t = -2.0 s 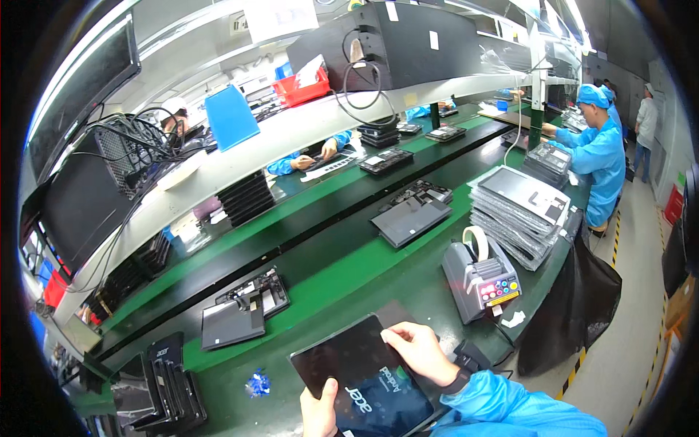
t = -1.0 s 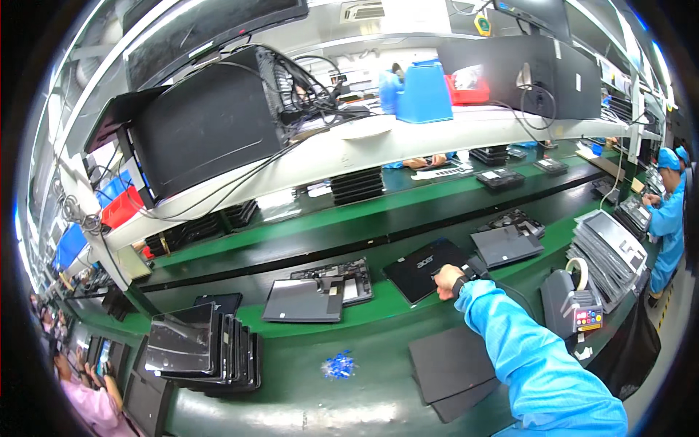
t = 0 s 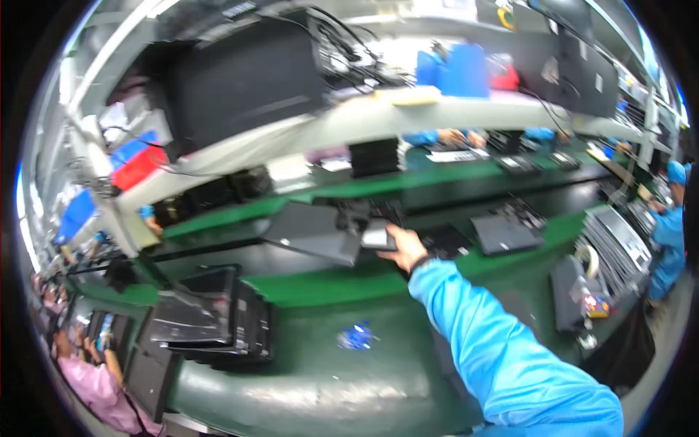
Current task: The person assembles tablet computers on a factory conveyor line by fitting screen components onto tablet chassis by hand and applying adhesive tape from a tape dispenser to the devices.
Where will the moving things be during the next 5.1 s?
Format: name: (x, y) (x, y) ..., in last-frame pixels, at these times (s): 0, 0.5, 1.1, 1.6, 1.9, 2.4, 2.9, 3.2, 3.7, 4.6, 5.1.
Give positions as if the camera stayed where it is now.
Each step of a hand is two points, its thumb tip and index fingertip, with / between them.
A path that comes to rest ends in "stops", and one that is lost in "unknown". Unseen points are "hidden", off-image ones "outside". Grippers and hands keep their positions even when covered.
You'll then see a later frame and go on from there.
tablet (chassis with attached screen): (331, 231) (458, 333) (445, 367) (444, 371) (446, 371) (456, 365) (454, 366) (457, 364) (449, 364) (478, 339) (471, 342)
left hand: outside (388, 383)/(405, 375) (414, 400)/(408, 391) (439, 343)/(431, 352) (445, 345)/(429, 353) (456, 343)/(448, 340) (360, 341)/(353, 342) (359, 342)/(347, 340) (345, 339)/(345, 340) (442, 311)/(429, 314) (445, 340)/(429, 353)
right hand: (388, 226)/(381, 228) (538, 298)/(526, 303) (515, 357)/(504, 356) (516, 356)/(507, 356) (513, 358)/(505, 358) (515, 354)/(508, 352) (516, 354)/(509, 353) (517, 354)/(510, 351) (520, 351)/(509, 349) (546, 326)/(547, 323) (536, 334)/(545, 329)

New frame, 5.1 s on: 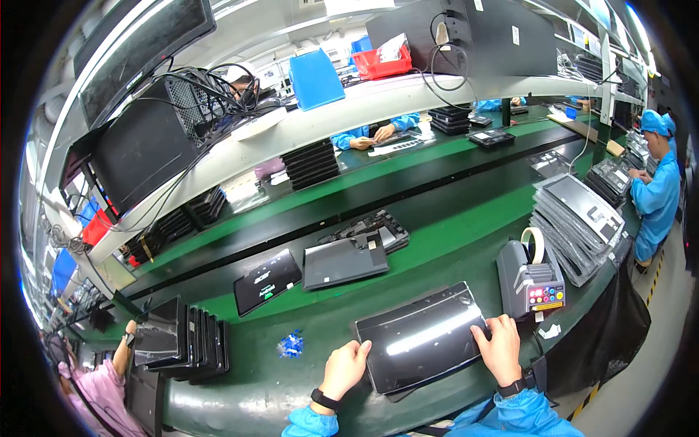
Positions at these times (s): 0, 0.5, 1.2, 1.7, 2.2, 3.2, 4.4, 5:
tablet (chassis with attached screen): (422, 338) (421, 338) (425, 341) (406, 343) (419, 348) (365, 387) (405, 315) (451, 345)
small piece of white tape: hidden hidden hidden hidden (541, 316) (335, 343) (345, 349) hidden
left hand: (369, 344)/(358, 356) (368, 344)/(362, 359) (371, 358)/(373, 352) (334, 346)/(322, 337) (324, 348)/(316, 336) (330, 354)/(320, 342) (335, 377)/(333, 365) (389, 348)/(394, 350)
right hand: (477, 331)/(489, 325) (478, 325)/(492, 319) (490, 314)/(498, 313) (466, 322)/(468, 316) (550, 319)/(544, 322) (355, 344)/(357, 335) (437, 325)/(434, 314) (539, 323)/(526, 327)

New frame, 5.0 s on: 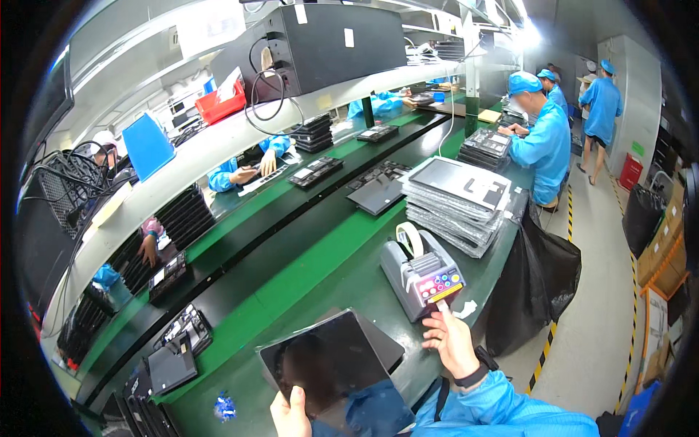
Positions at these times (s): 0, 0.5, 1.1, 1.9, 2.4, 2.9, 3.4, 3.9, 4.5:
tablet (chassis with attached screen): (336, 377) (338, 391) (310, 404) (242, 296) (214, 320) stops
tablet (chassis with attached screen): (177, 352) (177, 352) (177, 352) (177, 352) (132, 385) (124, 375) (106, 388) outside (317, 395)
small piece of white tape: (442, 307) (368, 347) (331, 358) (230, 367) (182, 364) stops
left hand: (298, 388)/(306, 387) (305, 393)/(310, 384) (289, 400)/(296, 392) outside outside outside outside outside outside
right hand: (447, 310)/(435, 317) (375, 336)/(379, 337) (347, 354)/(350, 358) (261, 288)/(265, 299) (177, 351)/(188, 343) (175, 336)/(182, 339) (196, 285)/(199, 293) (360, 329)/(361, 325) (368, 384)/(364, 379)

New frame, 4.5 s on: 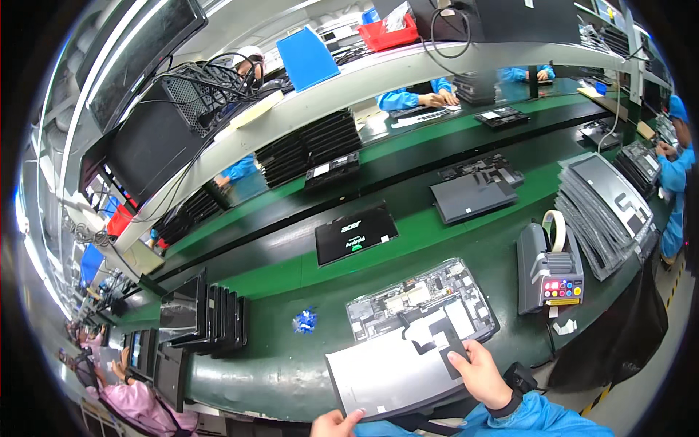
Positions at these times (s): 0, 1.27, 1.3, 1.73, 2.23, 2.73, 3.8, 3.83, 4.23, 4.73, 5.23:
tablet (chassis with attached screen): (406, 350) (408, 350) (408, 350) (401, 352) (401, 353) (403, 353) (419, 319) (417, 319) (415, 318) (418, 311) (406, 302)
left hand: (349, 410)/(347, 415) (363, 339)/(358, 336) (358, 335)/(352, 333) (311, 318)/(305, 319) (317, 323)/(309, 321) (296, 316)/(293, 315) (361, 287)/(347, 288) (356, 296)/(343, 301) (364, 326)/(355, 339) (356, 336)/(351, 333) (345, 310)/(329, 306)
right hand: (450, 356)/(449, 349) (442, 357)/(442, 353) (443, 356)/(443, 352) (448, 355)/(448, 351) (451, 354)/(449, 350) (452, 354)/(449, 348) (476, 293)/(484, 288) (475, 293)/(484, 289) (472, 296)/(483, 291) (478, 286)/(492, 282) (497, 317)/(507, 313)

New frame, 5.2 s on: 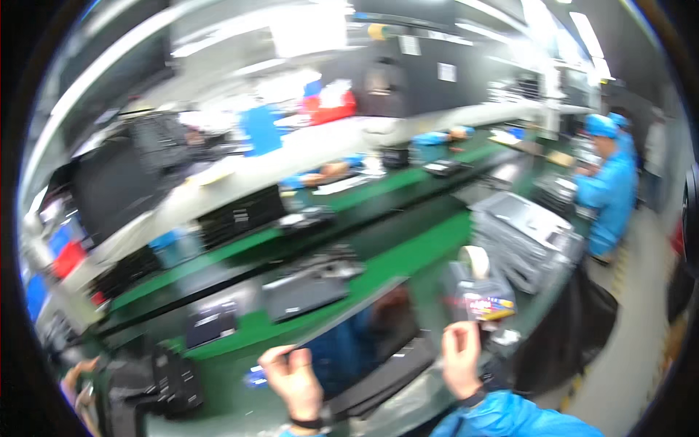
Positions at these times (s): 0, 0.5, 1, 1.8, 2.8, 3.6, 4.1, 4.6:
tablet (chassis with attached screen): (355, 341) (357, 341) (343, 364) (336, 340) (354, 357) (369, 395) (362, 402) (348, 404)
small piece of white tape: hidden (513, 320) (309, 354) (296, 341) (311, 395) hidden hidden hidden
small piece of white tape: hidden hidden hidden hidden hidden (503, 324) (388, 358) (364, 361)
left hand: (302, 352)/(287, 349) (313, 353)/(295, 351) (318, 357)/(300, 354) (288, 352)/(273, 351) (313, 422)/(302, 410) (338, 400)/(341, 393) (331, 407)/(332, 395) (314, 407)/(320, 399)
right hand: (441, 339)/(448, 333) (513, 320)/(510, 324) (321, 350)/(322, 340) (353, 384)/(353, 373) (396, 350)/(390, 332) (511, 325)/(502, 332) (404, 344)/(412, 339) (369, 383)/(372, 386)

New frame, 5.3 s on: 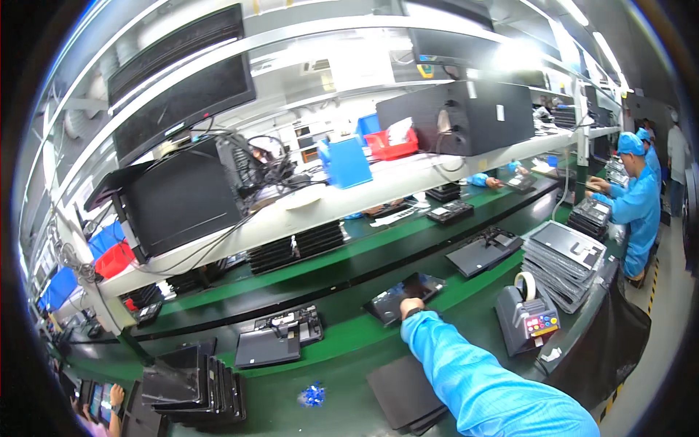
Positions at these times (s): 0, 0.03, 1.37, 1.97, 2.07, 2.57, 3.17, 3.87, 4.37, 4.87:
tablet (chassis with attached screen): (406, 297) (376, 307) (356, 321) stops
tablet (chassis with attached screen): (275, 339) (275, 339) (255, 299) (402, 392) (414, 400) (415, 411) (419, 414) (423, 410) (419, 408) (408, 408)
left hand: outside outside outside outside/(343, 436) outside outside (377, 409)/(371, 419) (386, 409)/(379, 409) (307, 397)/(300, 401) (293, 410)/(293, 409)
right hand: (404, 317)/(409, 311) (397, 316)/(401, 313) (296, 285)/(297, 281) (465, 339)/(453, 349) (468, 345)/(457, 357) (467, 396)/(461, 396) (465, 398)/(458, 399) (467, 396)/(462, 395) (468, 392)/(461, 391) (461, 394)/(450, 395)

